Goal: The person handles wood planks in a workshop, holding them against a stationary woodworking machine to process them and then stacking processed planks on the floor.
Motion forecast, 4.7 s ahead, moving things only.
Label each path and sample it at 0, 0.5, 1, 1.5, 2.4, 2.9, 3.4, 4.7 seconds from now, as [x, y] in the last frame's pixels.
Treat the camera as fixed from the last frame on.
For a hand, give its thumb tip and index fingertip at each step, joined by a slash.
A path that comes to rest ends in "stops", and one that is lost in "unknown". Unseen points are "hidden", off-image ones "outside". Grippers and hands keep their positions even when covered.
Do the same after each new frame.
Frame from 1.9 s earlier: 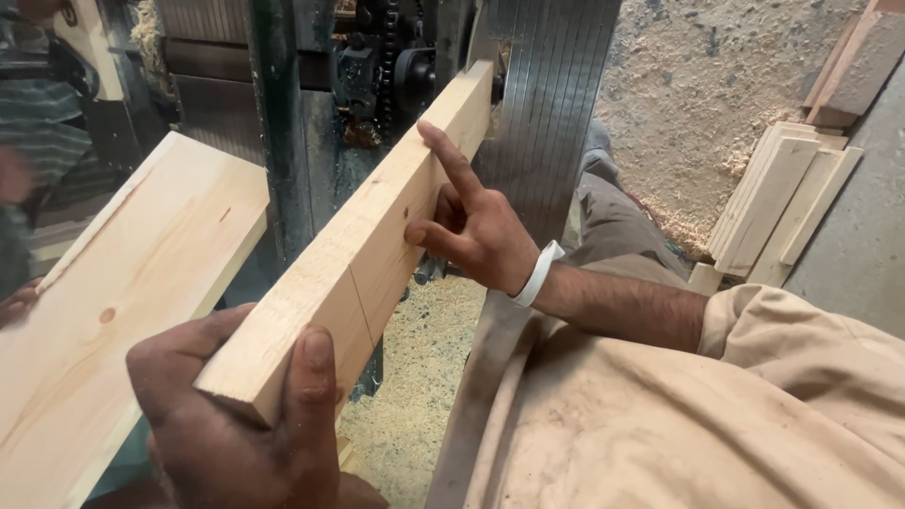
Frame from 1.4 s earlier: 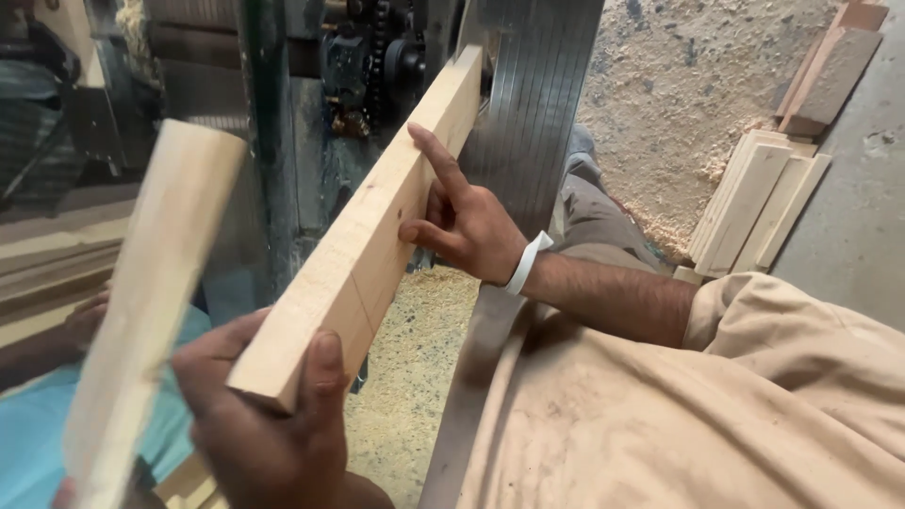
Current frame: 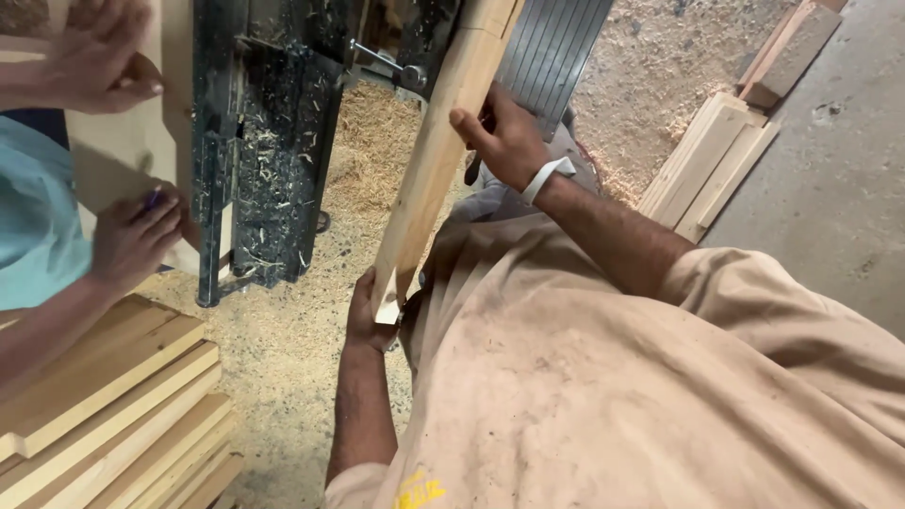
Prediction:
long pine plank with slotted ends: [443, 141] [440, 139] [440, 139] [438, 131] [426, 140] [425, 138] [421, 132] [434, 134]
left hand: [369, 270]/[397, 264] [355, 293]/[387, 261] [402, 297]/[386, 266] [400, 280]/[380, 257] [406, 288]/[385, 258] [394, 298]/[369, 260] [400, 291]/[376, 260] [395, 294]/[370, 276]
right hand: [456, 114]/[471, 102] [441, 115]/[462, 110] [530, 101]/[514, 73] outside outside/[895, 117] [461, 115]/[474, 105] [417, 116]/[448, 106] [421, 115]/[440, 97]

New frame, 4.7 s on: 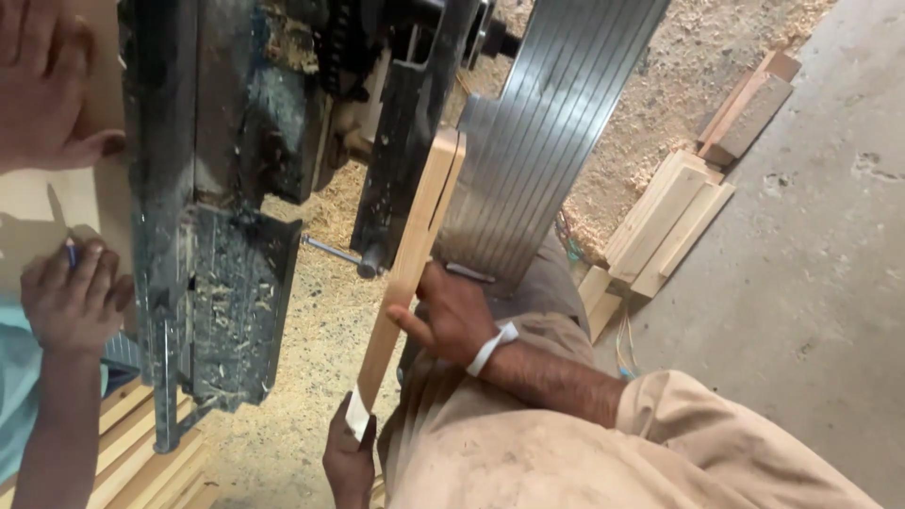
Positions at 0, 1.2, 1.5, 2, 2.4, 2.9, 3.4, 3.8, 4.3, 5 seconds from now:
long pine plank with slotted ends: [407, 276] [412, 255] [409, 268] [403, 264] [395, 278] [373, 341] [352, 354] [345, 335] stops
left hand: [375, 418]/[350, 397] [384, 405]/[363, 380] [379, 422]/[348, 401] [355, 429]/[342, 417] [340, 452]/[297, 447] outside outside outside outside/[111, 500] outside
right hand: [389, 310]/[409, 274] [398, 279]/[422, 255] [396, 286]/[421, 243] [385, 335]/[416, 301] [385, 325]/[411, 295] [385, 325]/[407, 282] [407, 273]/[403, 235] [408, 260]/[397, 213] stops

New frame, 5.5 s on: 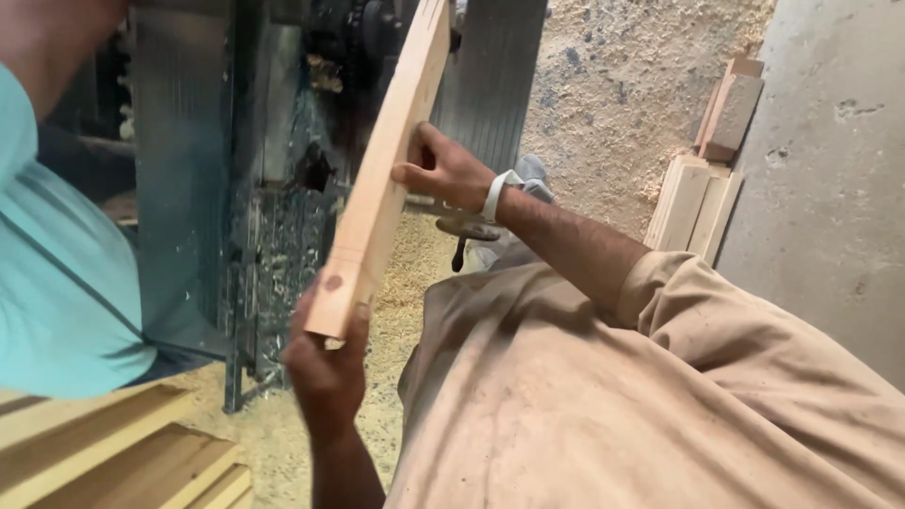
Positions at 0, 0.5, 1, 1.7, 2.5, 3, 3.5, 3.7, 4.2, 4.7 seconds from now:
long pine plank with slotted ends: [389, 163] [414, 214] [450, 219] [507, 275] [415, 229] [405, 220] [411, 205] [414, 195] [413, 179] [411, 172]
left hand: [358, 305]/[326, 278] [408, 358]/[384, 339] [417, 355]/[390, 338] [406, 364]/[393, 281] [375, 375]/[369, 341] [394, 358]/[380, 338] [394, 351]/[385, 331] [387, 348]/[385, 329] [402, 343]/[388, 324] [401, 331]/[387, 315]
right hand: [395, 174]/[409, 156] [420, 238]/[426, 228] [438, 263]/[439, 226] [507, 274]/[541, 205] [431, 256]/[437, 201] [393, 209]/[419, 190] [398, 191]/[423, 192] [399, 187]/[423, 188] [400, 177]/[423, 180] [397, 175]/[422, 179]

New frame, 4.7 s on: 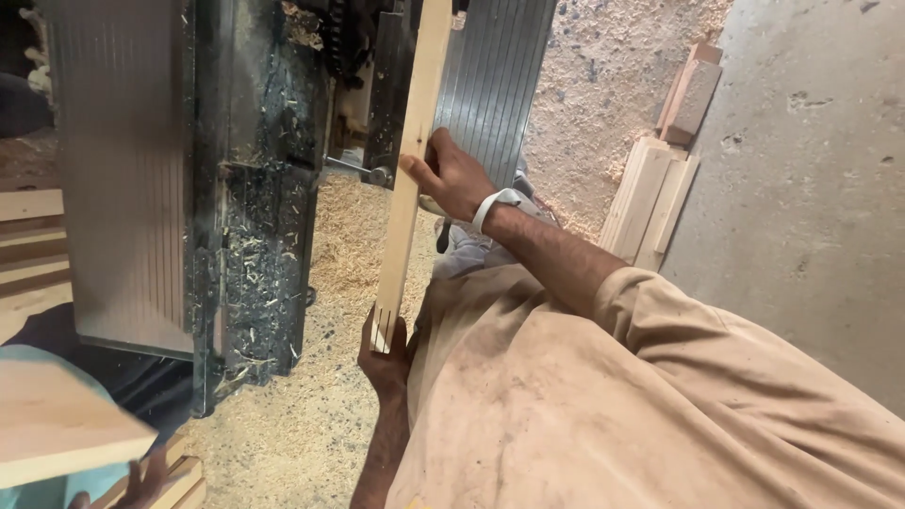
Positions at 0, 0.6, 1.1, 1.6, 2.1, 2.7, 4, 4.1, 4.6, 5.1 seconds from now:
long pine plank with slotted ends: [414, 156] [415, 157] [397, 166] [387, 133] [376, 111] [374, 115] [390, 181] [391, 205] [415, 221] [401, 204]
left hand: [402, 321]/[385, 304] [403, 322]/[382, 308] [372, 335]/[341, 320] [323, 291]/[258, 282] [286, 208]/[157, 187] [303, 168]/[194, 154] [376, 345]/[340, 323] [369, 367]/[337, 348] [357, 365]/[363, 344] [361, 341]/[372, 320]
right hand: [404, 160]/[426, 164] [402, 176]/[417, 187] [400, 169]/[409, 167] [391, 127]/[396, 137] [401, 79]/[402, 124] [410, 73]/[399, 120] [399, 201]/[409, 196] [407, 205]/[413, 212] [420, 206]/[428, 204] [395, 193]/[416, 195]

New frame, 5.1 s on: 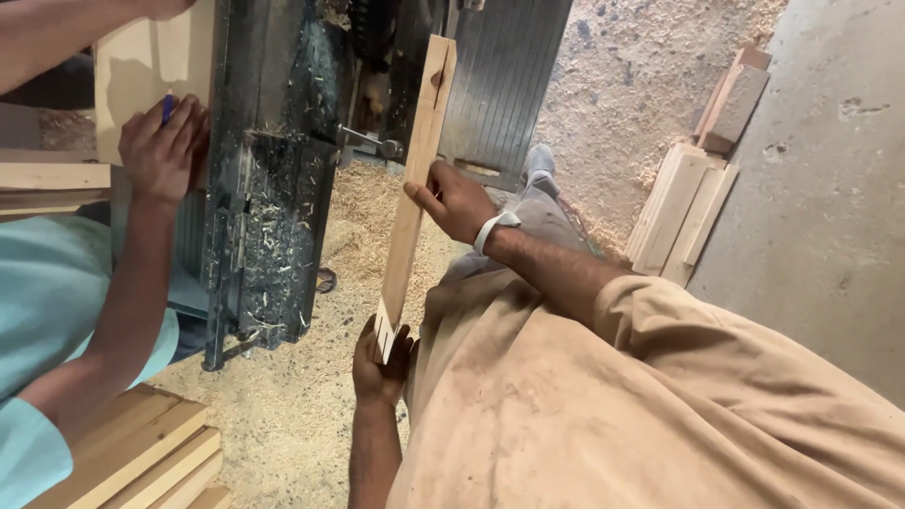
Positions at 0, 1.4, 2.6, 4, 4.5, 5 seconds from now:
long pine plank with slotted ends: [416, 198] [410, 181] [408, 158] [375, 152] [375, 138] [370, 117]
left hand: [369, 333]/[382, 313] [395, 336]/[379, 319] [392, 315]/[382, 306] [287, 327]/[213, 331] [269, 263]/[172, 264] [269, 204]/[164, 183]
right hand: [409, 187]/[430, 190] [409, 177]/[419, 170] [398, 183]/[419, 180] [380, 157]/[409, 144] [394, 117]/[409, 123] [399, 93]/[410, 110]

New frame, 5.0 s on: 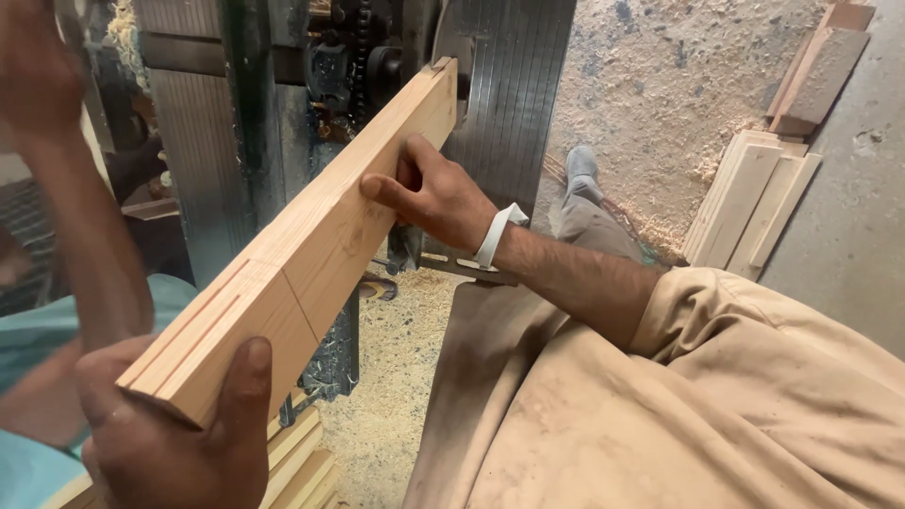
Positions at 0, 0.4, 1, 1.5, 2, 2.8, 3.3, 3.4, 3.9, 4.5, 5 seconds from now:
long pine plank with slotted ends: [346, 219] [352, 209] [359, 209] [391, 236] [447, 292] [668, 475] [668, 506] [635, 420] [502, 371] [538, 308] [597, 240]
left hand: [249, 340]/[159, 336] [253, 320]/[161, 318] [276, 325]/[202, 328] [366, 397]/[325, 377] [339, 447]/[320, 408] outside outside/[668, 497] [576, 482]/[601, 415] [438, 378]/[478, 315] [514, 302]/[561, 290] [557, 284]/[580, 259]
right hand: [373, 189]/[400, 182] [378, 179]/[402, 175] [378, 183]/[405, 169] [396, 249]/[423, 214] [505, 248]/[468, 239] [655, 489]/[677, 462] [628, 480]/[646, 457] [605, 440]/[620, 420] [516, 400]/[513, 379] [517, 328]/[567, 301] [574, 258]/[616, 263]

